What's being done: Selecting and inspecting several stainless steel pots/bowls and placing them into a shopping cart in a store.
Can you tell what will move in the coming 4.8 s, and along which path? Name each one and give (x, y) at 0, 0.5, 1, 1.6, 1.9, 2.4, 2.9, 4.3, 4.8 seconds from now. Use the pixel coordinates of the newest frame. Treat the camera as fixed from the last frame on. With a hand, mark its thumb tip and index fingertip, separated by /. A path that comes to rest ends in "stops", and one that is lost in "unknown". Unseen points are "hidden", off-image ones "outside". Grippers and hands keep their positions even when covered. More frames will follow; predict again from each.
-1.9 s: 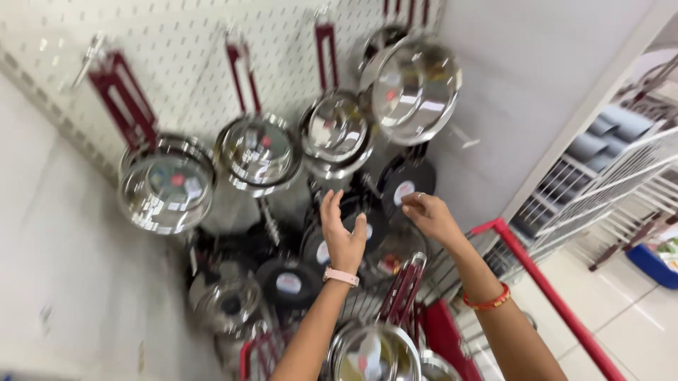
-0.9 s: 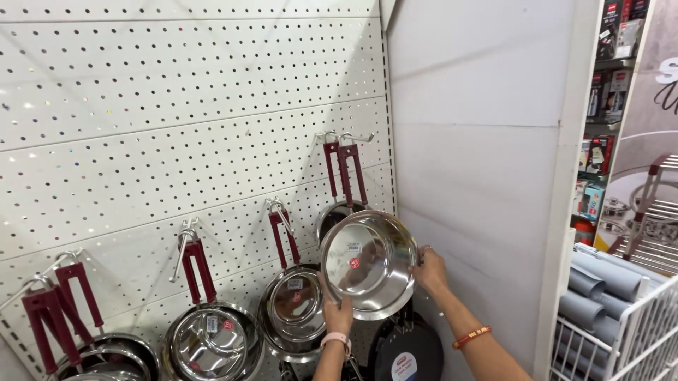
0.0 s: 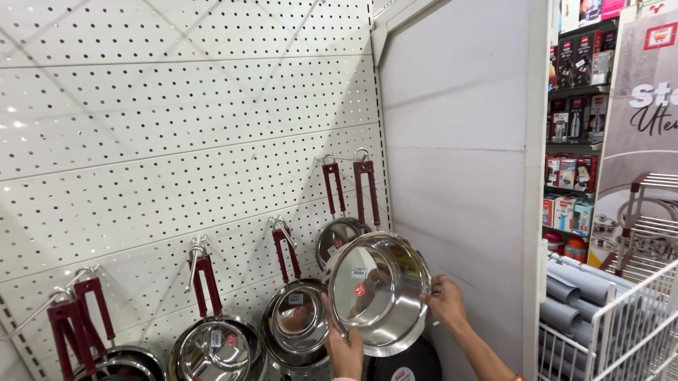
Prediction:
large steel saucepan with maroon handle: (378, 293) (392, 345) outside outside outside outside outside hidden hidden
left hand: (351, 329)/(320, 297) outside/(322, 350) outside outside outside outside outside unknown
right hand: (423, 295)/(429, 284) (452, 344)/(457, 330) outside outside outside outside outside unknown

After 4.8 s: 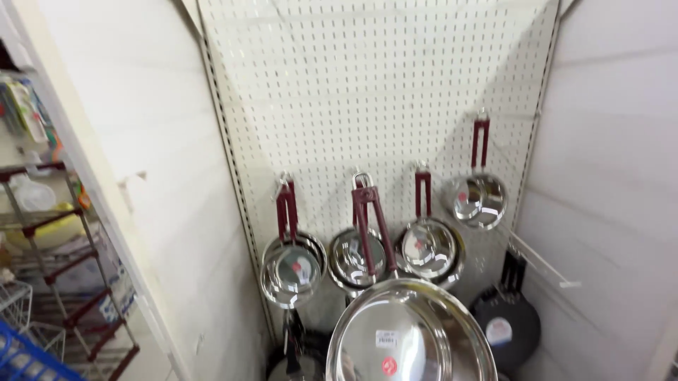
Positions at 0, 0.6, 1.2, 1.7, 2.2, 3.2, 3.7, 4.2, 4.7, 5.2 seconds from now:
large steel saucepan with maroon handle: hidden (352, 227) (249, 61) (247, 41) (255, 55) (258, 60) (252, 109) stops

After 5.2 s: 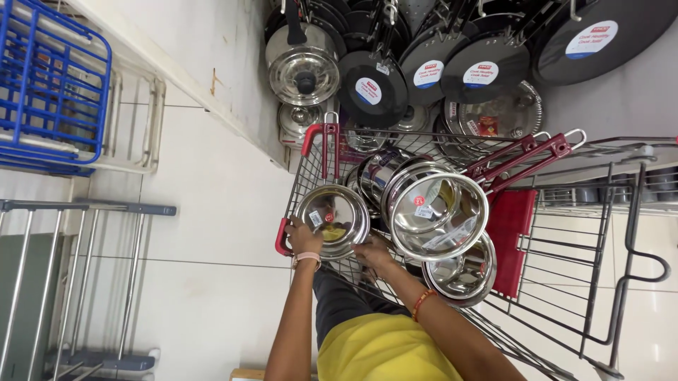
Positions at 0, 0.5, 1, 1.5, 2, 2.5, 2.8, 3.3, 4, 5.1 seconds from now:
steel saucepan with maroon handle: (332, 221) (339, 227) (326, 229) (371, 226) hidden hidden hidden hidden hidden hidden
left hand: (320, 232)/(290, 216) (304, 240)/(296, 228) (284, 241)/(279, 233) (287, 240)/(265, 210) (297, 211)/outside unknown
right hand: (353, 247)/(358, 241) (365, 248)/(367, 237) (364, 245)/(364, 240) (433, 207)/(420, 202) (610, 76)/(581, 78) unknown

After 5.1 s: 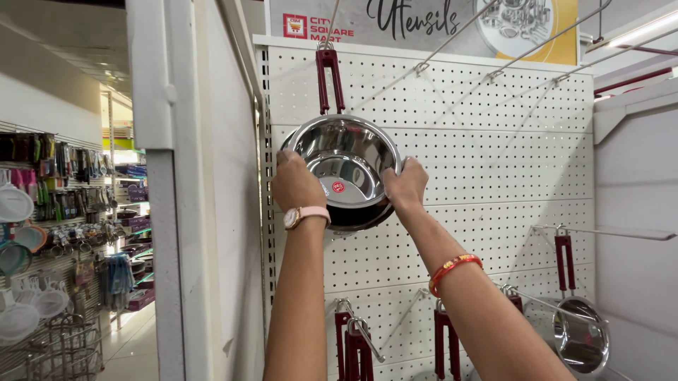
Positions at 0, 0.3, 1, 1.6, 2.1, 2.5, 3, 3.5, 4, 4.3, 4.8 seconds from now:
steel saucepan with maroon handle: (341, 162) (339, 166) (287, 166) stops
left hand: (295, 168)/(292, 161) (301, 172)/(292, 150) (371, 363)/(340, 336) outside unknown
right hand: (390, 174)/(393, 180) (389, 174)/(399, 159) (456, 350)/(446, 345) outside unknown

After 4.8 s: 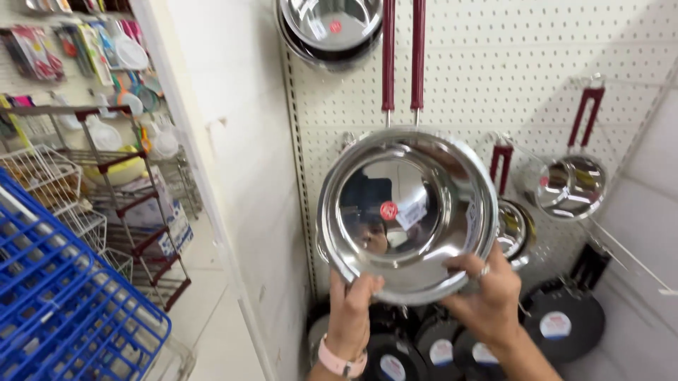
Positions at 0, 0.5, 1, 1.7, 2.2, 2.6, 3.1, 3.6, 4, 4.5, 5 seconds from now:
steel saucepan with maroon handle: (408, 215) (336, 28) outside outside outside outside outside outside outside hidden hidden
left hand: (373, 279)/(368, 253) (310, 86)/(277, 54) outside (273, 3)/outside (280, 0)/outside outside outside (286, 33)/(266, 29) (337, 198)/(320, 177) outside outside
right hand: (434, 279)/(449, 258) (365, 102)/(389, 89) (329, 15)/outside (328, 28)/(346, 16) (333, 26)/(349, 15) (337, 20)/(355, 6) (334, 27)/(354, 12) (336, 50)/outside (401, 217)/(403, 201) outside outside

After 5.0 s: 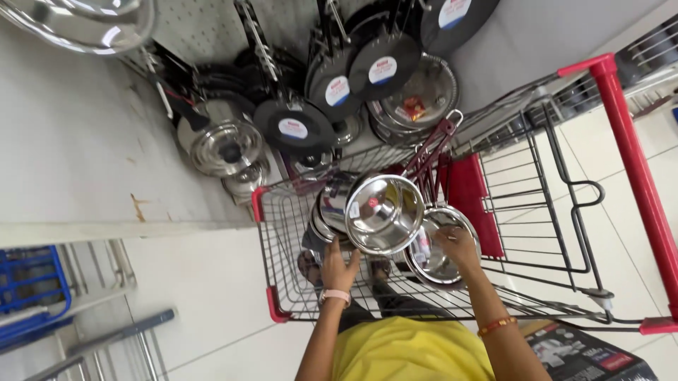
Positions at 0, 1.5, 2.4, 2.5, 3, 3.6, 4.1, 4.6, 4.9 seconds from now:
small steel saucepan with maroon handle: (382, 214) (378, 224) (300, 281) (296, 284) (300, 275) (298, 273) (304, 275) stops
medium steel saucepan with maroon handle: (441, 247) (449, 258) (395, 276) (387, 282) (385, 288) (382, 289) (392, 289) stops
wide steel saucepan with maroon handle: hidden hidden (447, 230) (447, 230) (447, 230) (447, 230) (439, 242) (441, 245) (446, 255)
left hand: (359, 251)/(337, 233) (400, 272)/(396, 261) (335, 304)/(330, 290) (333, 305)/(327, 293) (340, 295)/(332, 282) (339, 297)/(332, 277) (407, 219)/(404, 213) (405, 239)/(402, 232) (404, 243)/(401, 235)
right hand: (435, 233)/(437, 231) (449, 228)/(451, 225) (410, 236)/(409, 231) (398, 238)/(397, 235) (380, 243)/(385, 237) (379, 247)/(379, 240) (461, 237)/(478, 230) (483, 249)/(491, 245) (491, 256)/(498, 255)

